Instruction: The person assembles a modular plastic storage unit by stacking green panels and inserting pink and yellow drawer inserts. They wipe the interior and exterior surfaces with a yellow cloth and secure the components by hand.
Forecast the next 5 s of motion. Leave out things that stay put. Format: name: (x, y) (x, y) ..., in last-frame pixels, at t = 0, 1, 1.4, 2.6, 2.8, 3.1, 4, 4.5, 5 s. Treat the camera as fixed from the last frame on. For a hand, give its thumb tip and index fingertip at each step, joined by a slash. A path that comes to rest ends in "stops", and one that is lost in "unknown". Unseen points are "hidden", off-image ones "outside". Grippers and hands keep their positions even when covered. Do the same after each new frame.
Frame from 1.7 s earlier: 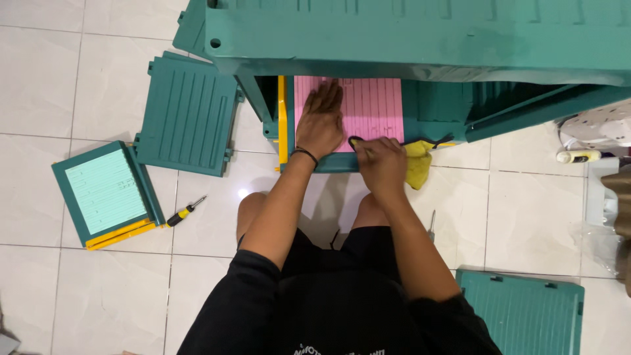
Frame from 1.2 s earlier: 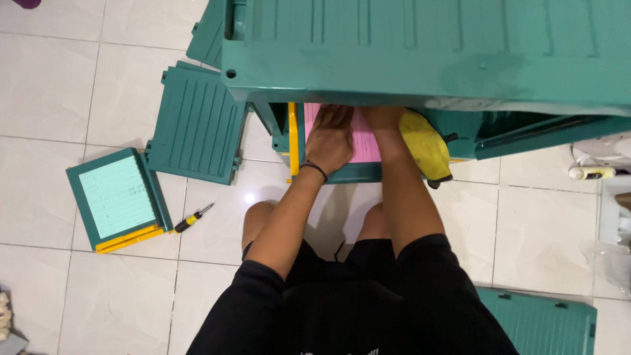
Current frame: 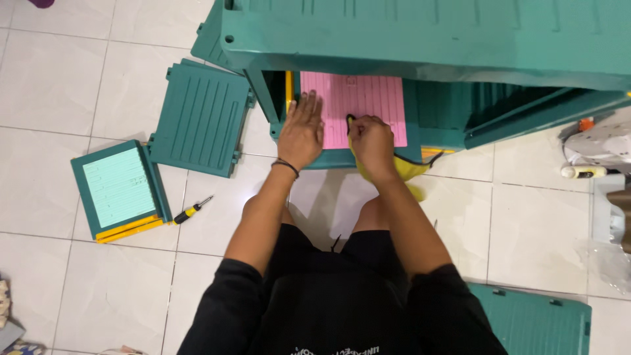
yellow cloth: (406, 172) (343, 172) (337, 161) (332, 176) (342, 153) (338, 163) (338, 165) (330, 178) (329, 169)
pink door panel with yellow handle: (352, 110) (354, 115) (377, 121) (381, 119) (381, 120) (376, 120) (377, 115) (363, 111) (370, 116)
left hand: (320, 123)/(319, 97) (321, 124)/(321, 101) (323, 123)/(323, 100) (322, 123)/(322, 98) (322, 121)/(322, 96) (320, 120)/(320, 95) (316, 128)/(310, 87) (314, 127)/(300, 81) (313, 127)/(301, 83)
right hand: (354, 122)/(355, 123) (350, 145)/(351, 143) (344, 90)/(344, 86) (337, 96)/(339, 93) (330, 66)/(332, 63) (327, 79)/(328, 76) (330, 73)/(329, 69) (327, 128)/(325, 126) (323, 81)/(321, 79)

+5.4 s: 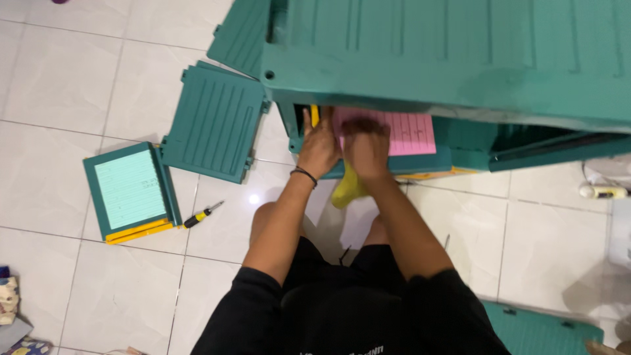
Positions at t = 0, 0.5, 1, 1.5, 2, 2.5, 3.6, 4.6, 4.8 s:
yellow cloth: (346, 187) (387, 235) (374, 213) (357, 198) (353, 198) (360, 196) (351, 192) (355, 192) (383, 217)
pink door panel with yellow handle: (390, 132) (386, 129) (382, 125) (384, 124) (386, 125) (391, 127) (389, 124) (392, 117) (393, 122)
left hand: (340, 138)/(327, 99) (323, 163)/(316, 141) (344, 187)/(332, 144) (330, 162)/(330, 136) (333, 162)/(332, 136) (333, 164)/(333, 139) (335, 160)/(331, 135) (337, 156)/(334, 132) (337, 170)/(333, 140)
right hand: (349, 132)/(346, 130) (415, 221)/(415, 217) (364, 164)/(365, 161) (353, 147)/(352, 148) (356, 156)/(355, 158) (348, 126)/(347, 126) (341, 148)/(345, 149) (360, 170)/(359, 169) (408, 205)/(407, 198)

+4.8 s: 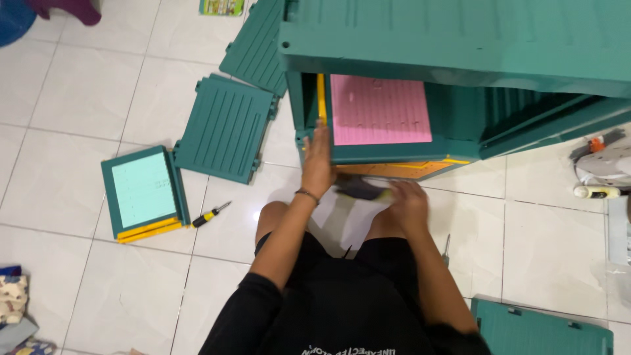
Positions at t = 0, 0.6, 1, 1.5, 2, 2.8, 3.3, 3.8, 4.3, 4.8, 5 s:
yellow cloth: (363, 188) (435, 228) stops
pink door panel with yellow handle: (380, 110) (374, 104) (369, 121) (372, 184) (381, 145) (380, 131) (385, 125) (405, 132) (405, 142) (387, 138) (382, 139)
left hand: (327, 156)/(323, 126) (334, 151)/(335, 153) (313, 167)/(310, 168) (299, 173)/(297, 150) (315, 114)/(299, 85) (315, 94)/(300, 72) (313, 158)/(304, 134) (328, 164)/(325, 143) (315, 152)/(304, 131) (312, 147)/(307, 131) (310, 139)/(299, 119)
right hand: (393, 191)/(392, 185) (458, 254)/(470, 253) (453, 233)/(456, 227) (407, 182)/(418, 158) (411, 160)/(429, 138) (410, 152)/(428, 132) (416, 149)/(431, 127) (440, 158)/(454, 136) (441, 170)/(446, 161) (416, 163)/(426, 150) (414, 159)/(424, 148)

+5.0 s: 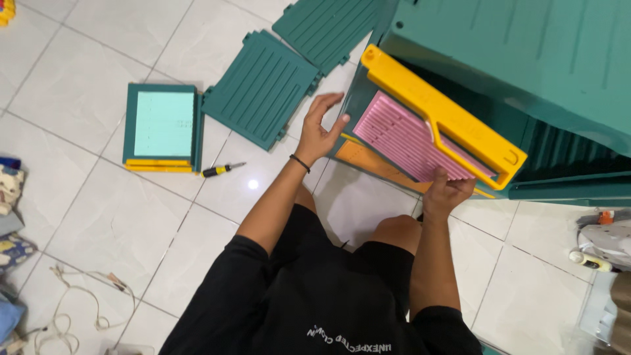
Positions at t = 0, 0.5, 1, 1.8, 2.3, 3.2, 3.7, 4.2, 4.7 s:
pink door panel with yellow handle: (419, 138) (420, 135) (412, 135) (406, 139) (413, 112) (409, 113) (444, 115) (446, 118) (440, 119)
pink door panel with yellow handle: (587, 197) (587, 197) (587, 197) (587, 197) (587, 197) (587, 197) (587, 197) outside (560, 199)
left hand: (348, 116)/(343, 92) (379, 65)/(371, 33) (380, 72)/(368, 42) (387, 57)/(375, 33) (405, 62)/outside (401, 65)/(377, 11) (424, 46)/(416, 3) (469, 104)/(442, 85) (465, 121)/(444, 88)
right hand: (443, 167)/(456, 159) (493, 185)/(526, 176) (420, 55)/(404, 11) (421, 62)/(409, 23) (432, 75)/(433, 16) (443, 90)/(466, 49) outside outside (588, 237)/(627, 208)

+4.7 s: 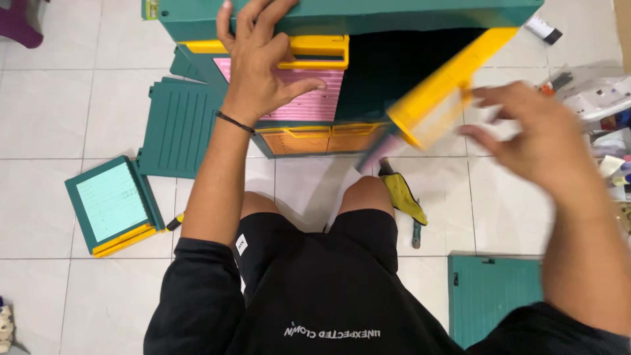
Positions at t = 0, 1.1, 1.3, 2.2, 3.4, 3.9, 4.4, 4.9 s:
pink door panel with yellow handle: (296, 94) (295, 92) (293, 88) (279, 81) (280, 83) (283, 80) stops
pink door panel with yellow handle: (424, 113) (403, 93) (400, 89) (397, 84) (402, 87) (400, 82) (403, 83) (401, 76)
left hand: (316, 85)/(283, 67) (324, 84)/(293, 83) (319, 75)/(297, 71) (342, 63)/outside (332, 51)/(339, 2) (333, 48)/(338, 1) (330, 40)/(342, 4) (336, 43)/outside
right hand: (461, 135)/(472, 95) (380, 61)/(380, 58) (383, 60)/(382, 38) (368, 54)/(377, 1) (362, 53)/(373, 35) (340, 55)/(355, 50) (343, 53)/(357, 46) (362, 47)/(367, 35)

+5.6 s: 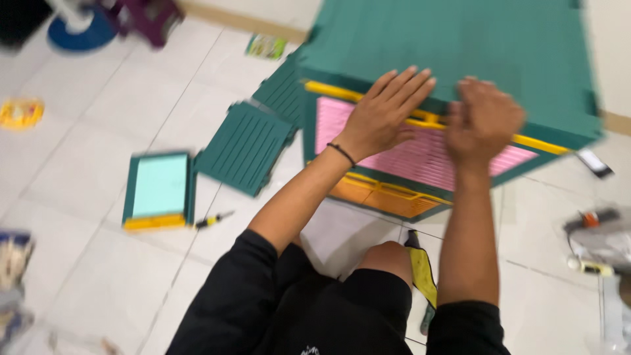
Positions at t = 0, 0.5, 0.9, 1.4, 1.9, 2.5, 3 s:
left hand: (415, 135)/(430, 80) (401, 105)/(393, 70) (404, 113)/(398, 75) (367, 100)/(358, 64) (372, 104)/(356, 70) (352, 107)/(356, 76) (362, 106)/(356, 68)

